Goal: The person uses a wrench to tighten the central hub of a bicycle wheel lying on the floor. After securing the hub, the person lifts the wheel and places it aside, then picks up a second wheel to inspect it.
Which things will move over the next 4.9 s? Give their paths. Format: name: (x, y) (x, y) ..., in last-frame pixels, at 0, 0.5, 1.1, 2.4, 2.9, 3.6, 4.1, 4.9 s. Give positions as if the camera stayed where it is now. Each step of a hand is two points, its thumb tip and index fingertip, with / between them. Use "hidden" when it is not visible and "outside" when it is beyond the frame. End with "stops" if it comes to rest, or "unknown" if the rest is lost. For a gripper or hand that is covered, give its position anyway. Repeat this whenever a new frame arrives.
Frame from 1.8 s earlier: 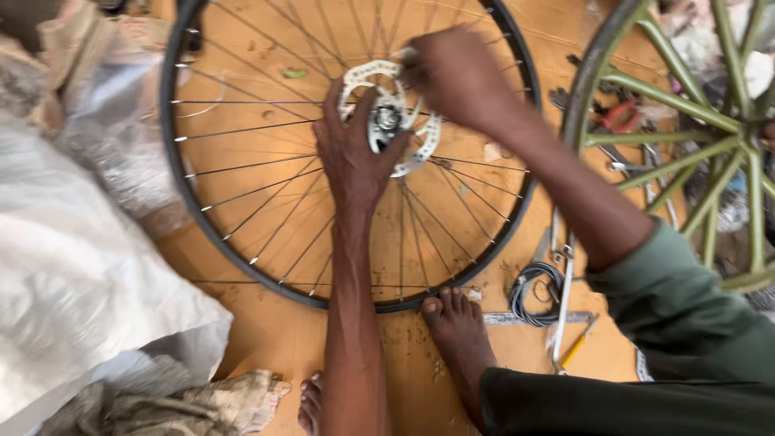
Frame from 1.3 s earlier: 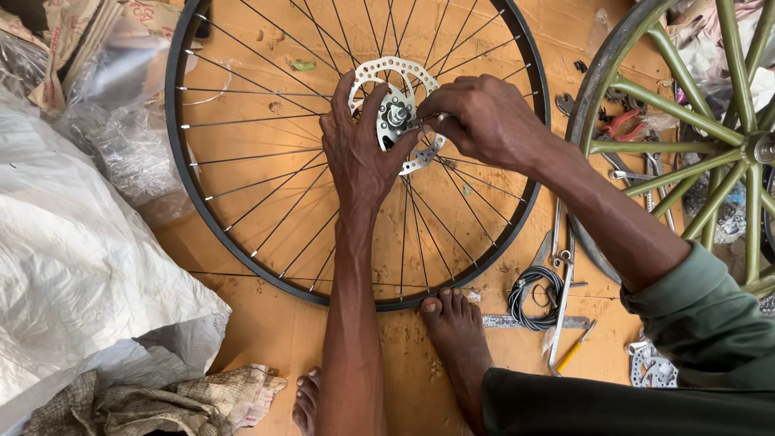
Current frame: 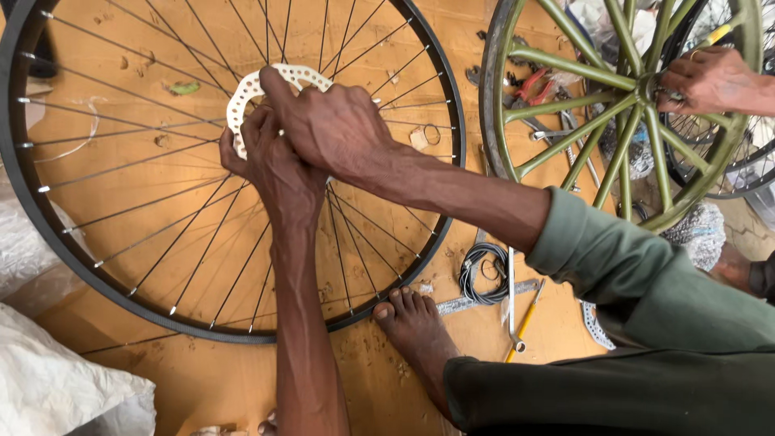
T-handle socket wrench: hidden (298, 123) (328, 104) (329, 138) (323, 131) (326, 116) (337, 116) (324, 130)
left hand: (324, 129)/(302, 124) (328, 134)/(319, 128) (324, 115)/(313, 111) (363, 167)/(293, 97) (312, 112)/(272, 109) outside/(98, 23) (279, 148)/(229, 114) (317, 151)/(219, 118)
right hand: (285, 103)/(286, 86) (331, 126)/(323, 114) (354, 83)/(279, 82) (333, 120)/(353, 112) (323, 113)/(339, 111) (367, 124)/(364, 111) (339, 71)/(318, 87) (339, 131)/(332, 116)

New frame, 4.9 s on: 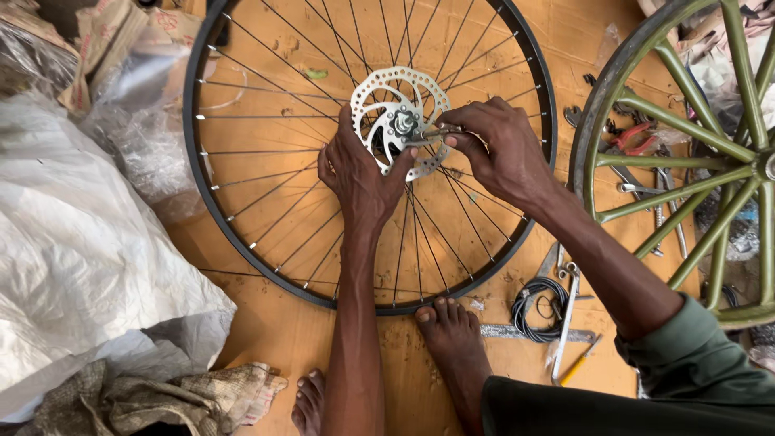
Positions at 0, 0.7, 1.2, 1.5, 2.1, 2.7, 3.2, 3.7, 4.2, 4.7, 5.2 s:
T-handle socket wrench: (434, 136) (407, 147) (413, 127) (417, 116) (429, 145) (428, 128) (422, 137) (424, 92) (396, 97) (396, 99) (403, 129)
left hand: (416, 154)/(345, 107) (416, 153)/(346, 108) (417, 153)/(350, 109) (388, 127)/(352, 97) (433, 102)/(394, 89) (436, 89)/(361, 56) (411, 152)/(353, 94) (419, 155)/(354, 94) (417, 155)/(352, 93) (406, 118)/(396, 101) (398, 116)/(397, 105)
right hand: (447, 139)/(444, 125) (435, 139)/(400, 128) (421, 118)/(431, 131) (415, 128)/(420, 140) (415, 162)/(411, 154) (404, 141)/(403, 132) (418, 140)/(414, 132) (415, 107)/(416, 96) (403, 111)/(412, 98) (387, 98)/(409, 96) (397, 98)/(416, 102)

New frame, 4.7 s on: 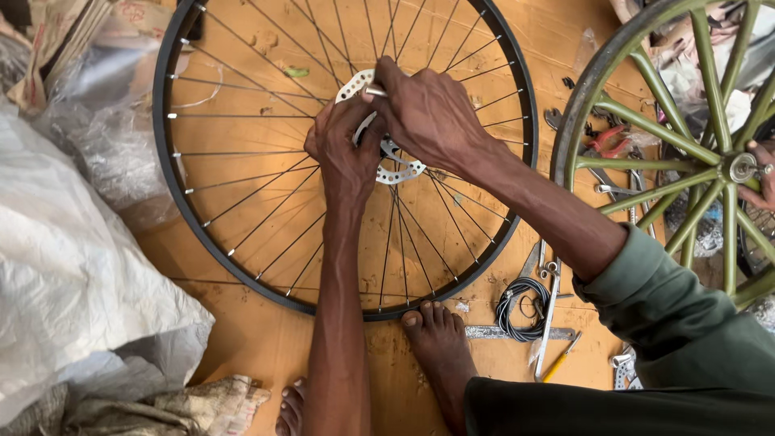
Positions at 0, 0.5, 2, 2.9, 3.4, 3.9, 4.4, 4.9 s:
T-handle socket wrench: (375, 97) (382, 128) (401, 119) (384, 127) (403, 87) (420, 120) (416, 99) (413, 107)
left hand: (386, 117)/(376, 98) (378, 114)/(377, 103) (400, 149)/(385, 110) (393, 134)/(386, 113) (384, 136)/(380, 119) (402, 151)/(372, 100) stops
right hand: (366, 96)/(389, 94) (376, 96)/(396, 101) (404, 121)/(411, 117) (391, 137)/(390, 121) (396, 92)/(407, 113) (417, 114)/(418, 116) (428, 101)/(417, 96) (415, 112)/(410, 107)

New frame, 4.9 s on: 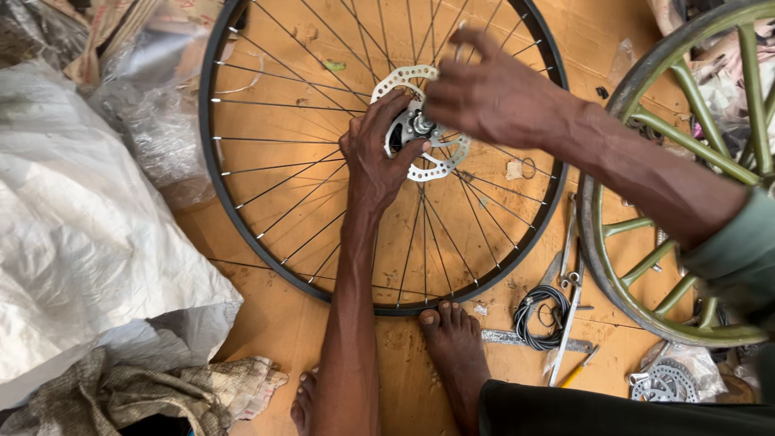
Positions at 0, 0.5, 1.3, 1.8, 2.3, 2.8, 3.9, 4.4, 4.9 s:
T-handle socket wrench: (450, 106) (444, 116) (437, 100) (406, 149) (496, 145) (576, 200) (576, 275) stops
black bicycle wheel with disc rotor: (421, 124) (425, 124) (422, 122) (419, 123) (423, 122) (415, 123) outside outside outside
left hand: (432, 149)/(408, 99) (436, 146)/(411, 99) (432, 144)/(408, 98) (392, 123)/(404, 96) (384, 111)/(376, 95) (332, 105)/(310, 79) outside outside outside
right hand: (448, 112)/(443, 107) (451, 134)/(448, 103) (425, 80)/(451, 89) (426, 135)/(420, 135) (487, 148)/(485, 141) (565, 201)/(567, 199) outside/(746, 79) unknown

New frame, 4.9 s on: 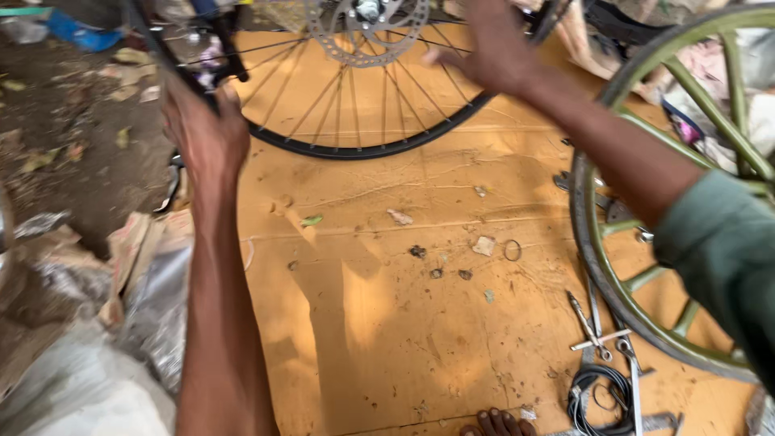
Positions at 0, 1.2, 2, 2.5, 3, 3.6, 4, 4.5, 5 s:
black bicycle wheel with disc rotor: (367, 15) (438, 75) stops
green thick-spoked wheel: (751, 206) hidden (747, 314) (754, 319) outside outside outside outside outside
red-handled pliers: (625, 190) (625, 190) (625, 190) (625, 190) (625, 190) (625, 190) (625, 190) (625, 190) (645, 204)
left hand: (230, 86)/(164, 56) (519, 225)/(522, 209) (503, 246)/(488, 207) (514, 242)/(492, 206) (532, 219)/(501, 194) (490, 239)/(474, 222) (505, 263)/(487, 239) (520, 287)/(490, 256) (517, 294)/(489, 263)

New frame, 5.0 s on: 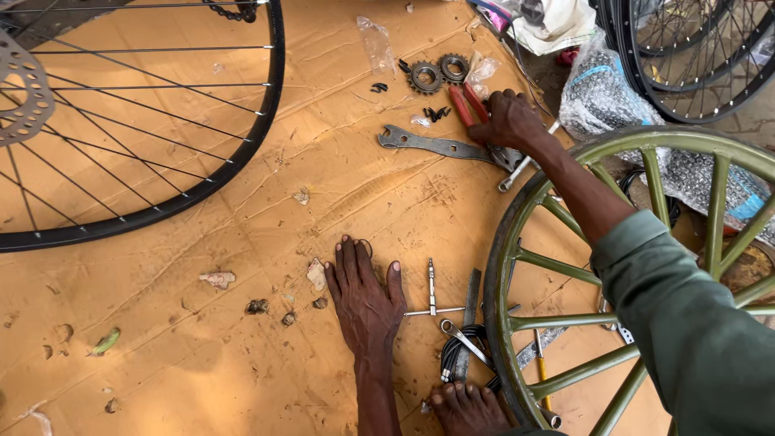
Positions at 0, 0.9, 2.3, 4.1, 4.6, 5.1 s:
red-handled pliers: (475, 115) (472, 116) (408, 127) (408, 127) (408, 127) hidden
pair of black spoked wheels: (693, 46) (693, 46) (693, 46) (693, 46) outside (623, 2)
left hand: (392, 263)/(356, 240) (390, 261)/(357, 239) (388, 257)/(361, 238) (325, 254)/(345, 248) (303, 240)/(339, 256) (631, 60)/(396, 17)
right hand: (468, 133)/(488, 110) (472, 139)/(498, 120) (501, 108)/(504, 96) (555, 249)/(552, 252) outside unknown

